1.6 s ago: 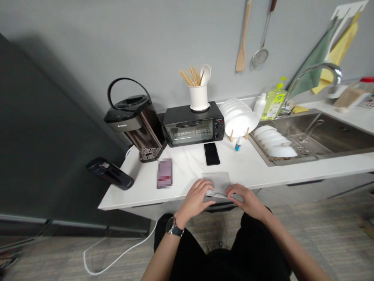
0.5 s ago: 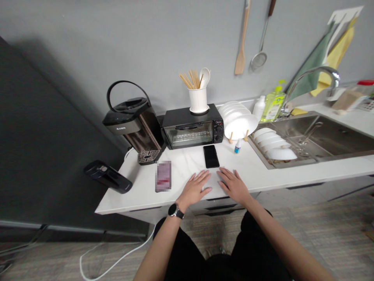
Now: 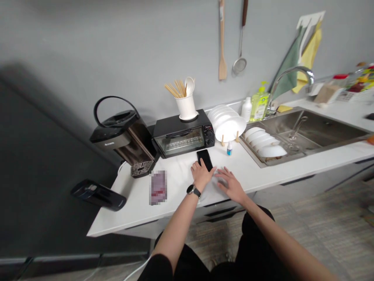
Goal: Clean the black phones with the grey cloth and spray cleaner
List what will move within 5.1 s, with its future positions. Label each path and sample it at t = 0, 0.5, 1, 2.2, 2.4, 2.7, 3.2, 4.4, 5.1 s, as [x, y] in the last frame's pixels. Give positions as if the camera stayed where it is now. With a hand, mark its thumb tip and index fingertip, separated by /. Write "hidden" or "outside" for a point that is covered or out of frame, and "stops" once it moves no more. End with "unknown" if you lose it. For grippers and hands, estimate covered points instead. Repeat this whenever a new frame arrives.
small white and blue spray bottle: [229, 149] [229, 149] [214, 176] [235, 222] [230, 218] [225, 193] [216, 180] [221, 202] [230, 169]
left hand: [214, 166]/[201, 158] [202, 168]/[199, 158] [202, 193]/[203, 186] [187, 199]/[185, 208] [197, 183]/[194, 192] [194, 179]/[192, 189] [194, 179]/[192, 188] [218, 198]/[211, 202] [209, 180]/[208, 182]
right hand: [217, 183]/[214, 176] [227, 166]/[227, 161] [210, 180]/[210, 181] [232, 208]/[229, 212] [226, 202]/[223, 205] [222, 196]/[218, 183] [216, 182]/[210, 177] [222, 204]/[212, 194] [227, 172]/[223, 162]

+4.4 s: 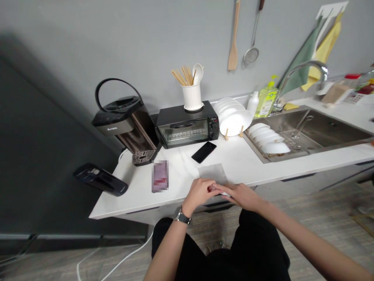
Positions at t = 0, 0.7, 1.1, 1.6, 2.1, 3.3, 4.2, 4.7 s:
black phone: [204, 152] [204, 152] [204, 152] [205, 150] [218, 179] [223, 194] [201, 179] [204, 156]
dark translucent phone case: hidden hidden hidden hidden [218, 180] [224, 195] [225, 189] [235, 190]
small white and blue spray bottle: [224, 193] [235, 162] [241, 140] stops
left hand: [221, 189]/[213, 193] [212, 172]/[211, 174] [200, 174]/[203, 175] [205, 157]/[200, 149] [210, 188]/[213, 169] [216, 209]/[209, 180] [205, 182]/[209, 176] [209, 153]/[204, 154]
right hand: [224, 196]/[214, 186] [230, 165]/[227, 155] [234, 143]/[243, 131] [243, 174]/[247, 165] [236, 164]/[226, 163] [242, 184]/[228, 177] [240, 181]/[234, 176] [251, 187]/[247, 181]

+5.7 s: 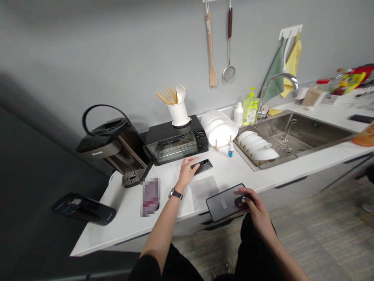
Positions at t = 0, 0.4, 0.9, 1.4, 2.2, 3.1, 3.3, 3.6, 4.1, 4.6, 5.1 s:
grey cloth: [203, 192] [203, 192] [207, 195] [211, 178] [196, 188] [191, 190] [197, 189] [203, 179] [194, 191] [203, 179] [193, 194]
dark translucent phone case: [227, 203] [206, 198] [184, 201] [203, 189] [206, 187] stops
left hand: [198, 165]/[200, 159] [201, 211]/[198, 190] [181, 211]/[175, 196] [202, 199]/[196, 180] [200, 201]/[193, 179] [195, 201]/[194, 179] [200, 200]/[194, 178] stops
right hand: [244, 195]/[240, 191] [223, 186]/[221, 178] [222, 181]/[224, 184] [216, 185]/[212, 181] [205, 202]/[198, 199] [194, 204]/[190, 198] [205, 200]/[202, 194] [209, 190]/[210, 180] [202, 205]/[199, 198] [203, 193]/[208, 180] [202, 205]/[200, 199]

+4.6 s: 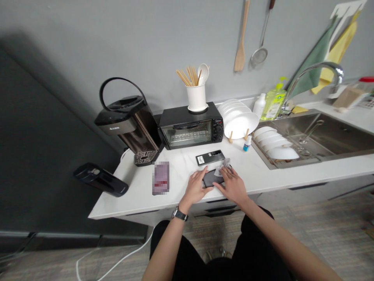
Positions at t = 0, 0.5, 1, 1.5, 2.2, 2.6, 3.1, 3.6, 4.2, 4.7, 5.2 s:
grey cloth: [223, 168] [211, 179] [219, 171] [229, 172] [217, 176] [222, 171] [227, 172] [208, 176] [223, 169] [223, 174] [211, 176]
right hand: [214, 183]/[219, 170] [212, 193]/[210, 187] [208, 183]/[211, 173] [227, 184]/[224, 175] [218, 191]/[215, 183] [211, 182]/[213, 174] [225, 185]/[223, 177] [202, 193]/[203, 189] [216, 179]/[220, 172] [223, 188]/[221, 181] [206, 190]/[206, 181]

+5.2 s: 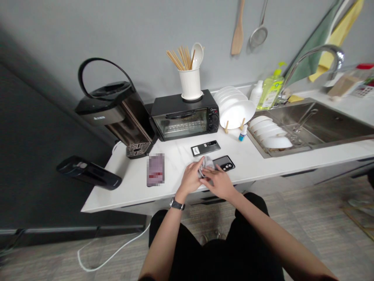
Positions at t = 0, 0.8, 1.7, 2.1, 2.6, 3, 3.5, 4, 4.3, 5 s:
grey cloth: [206, 166] [206, 168] [206, 169] [222, 158] [206, 170] [218, 158] [219, 164] [206, 168] [219, 165] [212, 168]
right hand: [202, 180]/[202, 172] [200, 184]/[200, 174] [204, 183]/[201, 178] [221, 168]/[220, 160] [208, 182]/[205, 178] [214, 168]/[215, 162] [220, 176]/[218, 169] [200, 181]/[199, 174] [221, 176]/[218, 167] [212, 181]/[210, 175]

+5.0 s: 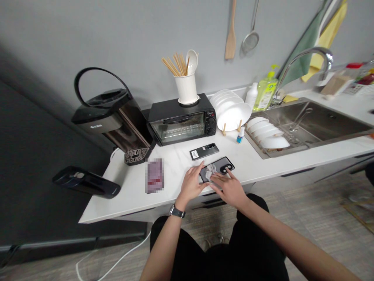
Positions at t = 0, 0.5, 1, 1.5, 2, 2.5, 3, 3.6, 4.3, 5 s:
grey cloth: [211, 171] [203, 170] [222, 160] [217, 165] [205, 172] [211, 165] [220, 160] [222, 159] [219, 161] [219, 160]
right hand: [212, 185]/[209, 178] [199, 184]/[198, 176] [221, 172]/[218, 166] [222, 178]/[218, 172] [202, 186]/[199, 177] [206, 179]/[206, 170] [216, 171]/[217, 162] [220, 169]/[218, 161] [218, 172]/[218, 160] [219, 172]/[217, 163]

